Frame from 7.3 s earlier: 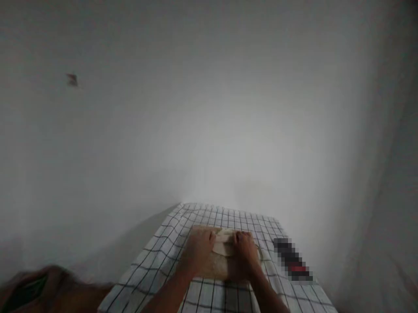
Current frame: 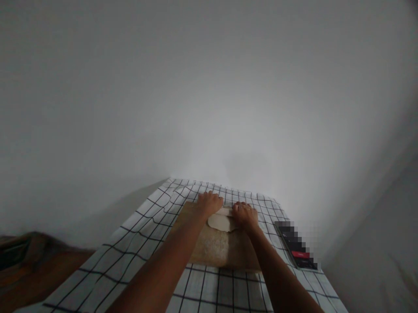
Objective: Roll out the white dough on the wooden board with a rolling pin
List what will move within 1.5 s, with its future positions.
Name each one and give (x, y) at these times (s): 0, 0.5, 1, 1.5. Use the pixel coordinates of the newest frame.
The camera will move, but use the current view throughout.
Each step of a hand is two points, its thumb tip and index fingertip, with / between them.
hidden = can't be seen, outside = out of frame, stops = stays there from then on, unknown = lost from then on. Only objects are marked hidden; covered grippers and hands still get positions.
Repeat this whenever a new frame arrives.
wooden rolling pin: (227, 212) (227, 216) (227, 223) (224, 234)
left hand: (220, 198)/(217, 200) (219, 207)/(217, 207) unknown
right hand: (237, 206)/(236, 208) (237, 215)/(236, 216) (235, 220)/(235, 222) (229, 230)/(230, 227)

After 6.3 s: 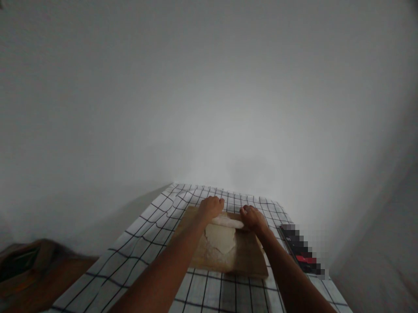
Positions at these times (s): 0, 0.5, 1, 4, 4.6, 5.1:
wooden rolling pin: (229, 223) (230, 224) (231, 231) (230, 236) (231, 230) (233, 226)
left hand: (222, 201)/(218, 205) (220, 207)/(216, 209) (218, 219)/(217, 215) (220, 227)/(219, 225) (221, 220)/(218, 221) (224, 212)/(220, 213)

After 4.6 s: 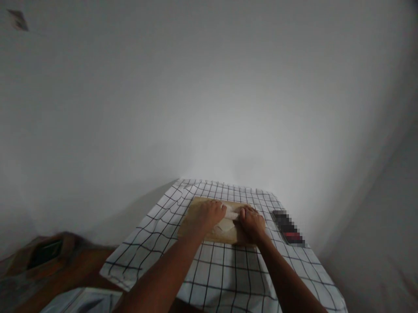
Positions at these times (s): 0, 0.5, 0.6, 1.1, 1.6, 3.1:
right hand: (243, 212)/(242, 213) (243, 204)/(242, 207) (243, 205)/(243, 207) (243, 205)/(242, 207) stops

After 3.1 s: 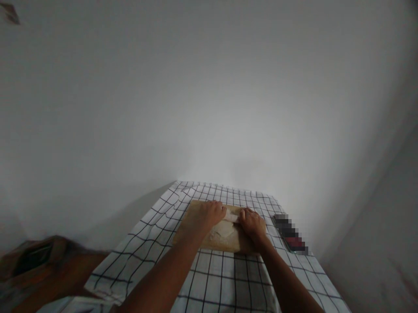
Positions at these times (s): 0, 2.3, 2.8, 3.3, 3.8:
left hand: (222, 210)/(221, 209) (224, 203)/(221, 205) (225, 197)/(221, 201) (224, 199)/(220, 203) (223, 207)/(221, 208)

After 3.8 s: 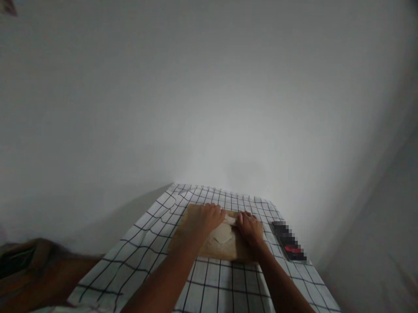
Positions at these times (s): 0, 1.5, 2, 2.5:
right hand: (241, 218)/(240, 217) (242, 215)/(242, 216) (243, 208)/(243, 212) (243, 207)/(243, 212)

